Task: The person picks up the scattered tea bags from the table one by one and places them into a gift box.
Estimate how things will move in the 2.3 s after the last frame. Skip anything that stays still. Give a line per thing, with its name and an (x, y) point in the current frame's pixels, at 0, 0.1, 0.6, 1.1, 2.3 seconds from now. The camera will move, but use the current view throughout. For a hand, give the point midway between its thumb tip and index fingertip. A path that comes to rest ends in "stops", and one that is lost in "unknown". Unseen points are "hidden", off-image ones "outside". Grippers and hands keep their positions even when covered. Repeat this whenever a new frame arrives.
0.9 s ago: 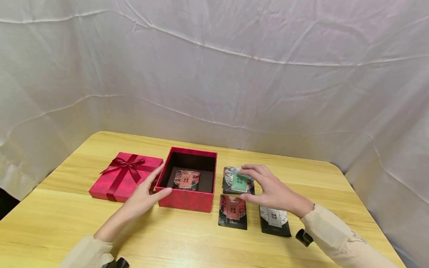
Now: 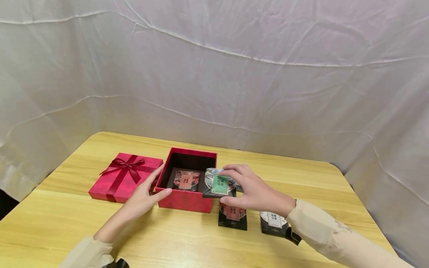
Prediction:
green and black tea bag: (220, 184) (218, 183) (211, 178) (203, 174) (193, 166)
right hand: (221, 187) (219, 185) (213, 177) (204, 174) (194, 166)

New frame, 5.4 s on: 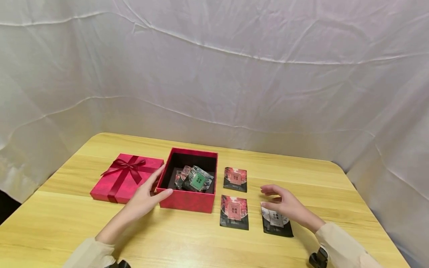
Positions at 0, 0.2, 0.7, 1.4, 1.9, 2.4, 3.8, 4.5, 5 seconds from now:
white and black tea bag: (276, 220) (276, 220) (276, 220) (276, 218) (276, 217) (270, 213) (256, 203) (253, 189) (244, 181)
right hand: (262, 195) (268, 201) (277, 212) (277, 219) (276, 220) (270, 215) (257, 203) (254, 189) (246, 179)

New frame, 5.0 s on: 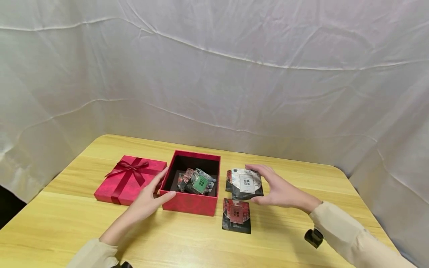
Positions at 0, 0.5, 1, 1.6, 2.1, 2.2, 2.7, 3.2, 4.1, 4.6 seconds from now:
white and black tea bag: (247, 184) (234, 177) (224, 173) (209, 171) (201, 172) (200, 171) (196, 171) (199, 183) (200, 187) (200, 187)
right hand: (249, 182) (236, 174) (226, 169) (211, 168) (203, 170) (202, 170) (196, 170) (196, 170) (219, 166) (229, 177)

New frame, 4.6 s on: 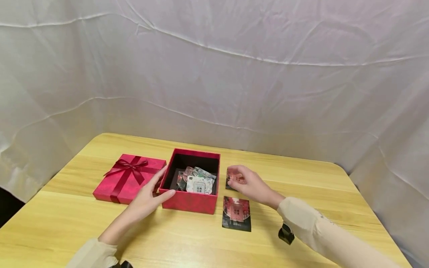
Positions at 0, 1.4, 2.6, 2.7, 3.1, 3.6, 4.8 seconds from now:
red and black tea bag: (237, 214) (237, 214) (236, 212) (236, 212) (237, 213) (239, 212) (241, 200)
right hand: (229, 175) (241, 213) (241, 214) (241, 214) (241, 214) (242, 213) (246, 201)

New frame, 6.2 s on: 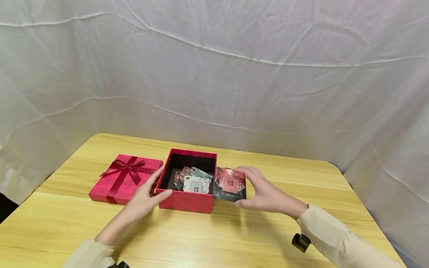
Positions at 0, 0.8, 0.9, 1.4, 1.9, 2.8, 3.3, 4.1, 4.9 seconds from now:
red and black tea bag: (230, 184) (219, 171) (217, 170) (209, 174) (204, 173) (194, 171) (193, 183) stops
right hand: (235, 186) (224, 172) (222, 171) (213, 175) (209, 174) (198, 172) (200, 169) (229, 162) (239, 178)

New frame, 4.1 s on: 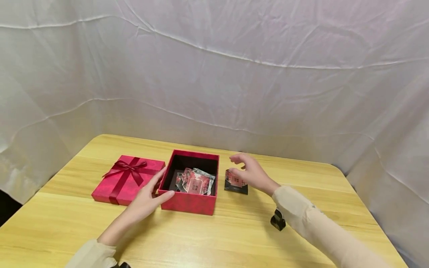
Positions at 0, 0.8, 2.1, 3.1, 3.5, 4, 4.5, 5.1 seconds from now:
red and black tea bag: (236, 181) (236, 181) (236, 183) (236, 184) (239, 185) (240, 187) (241, 188) (248, 189)
right hand: (231, 163) (241, 180) (240, 182) (241, 185) (243, 185) (244, 188) (246, 189) (254, 192)

